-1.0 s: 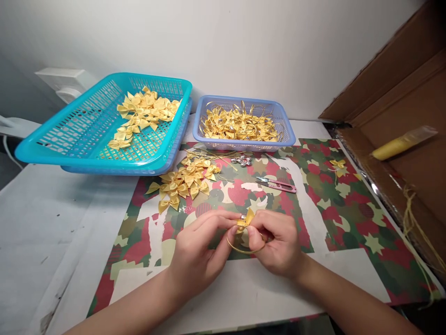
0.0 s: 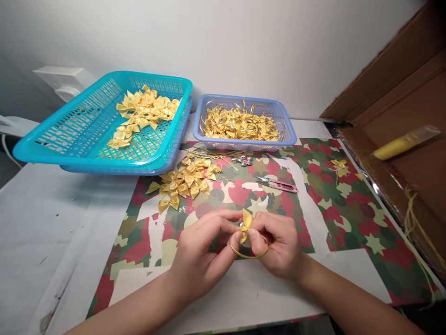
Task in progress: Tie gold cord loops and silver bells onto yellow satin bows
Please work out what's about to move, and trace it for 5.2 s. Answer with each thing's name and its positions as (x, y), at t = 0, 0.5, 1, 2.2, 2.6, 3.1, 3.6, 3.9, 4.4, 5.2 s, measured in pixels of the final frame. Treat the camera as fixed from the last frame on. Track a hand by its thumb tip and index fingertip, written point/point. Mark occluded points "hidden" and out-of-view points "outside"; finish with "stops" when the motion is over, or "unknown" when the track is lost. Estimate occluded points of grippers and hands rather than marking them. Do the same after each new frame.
yellow satin bow with gold cord loop and bell: (245, 226) (240, 229) (237, 219) (247, 225) (247, 226) (245, 224) (243, 221) (243, 222) (243, 220) (272, 109)
left hand: (236, 234)/(238, 237) (235, 237)/(238, 227) (232, 231)/(233, 222) (241, 233)/(238, 233) (238, 236)/(241, 241) (235, 235)/(242, 240) (234, 235)/(242, 241) (235, 235)/(240, 241) (230, 230)/(235, 235) (224, 226)/(230, 230)
right hand: (251, 229)/(260, 247) (254, 230)/(254, 244) (239, 245)/(247, 245) (253, 233)/(258, 235) (251, 231)/(255, 236) (250, 228)/(250, 233) (248, 225)/(249, 232) (247, 225)/(250, 231) (248, 221)/(251, 230) (278, 96)/(281, 97)

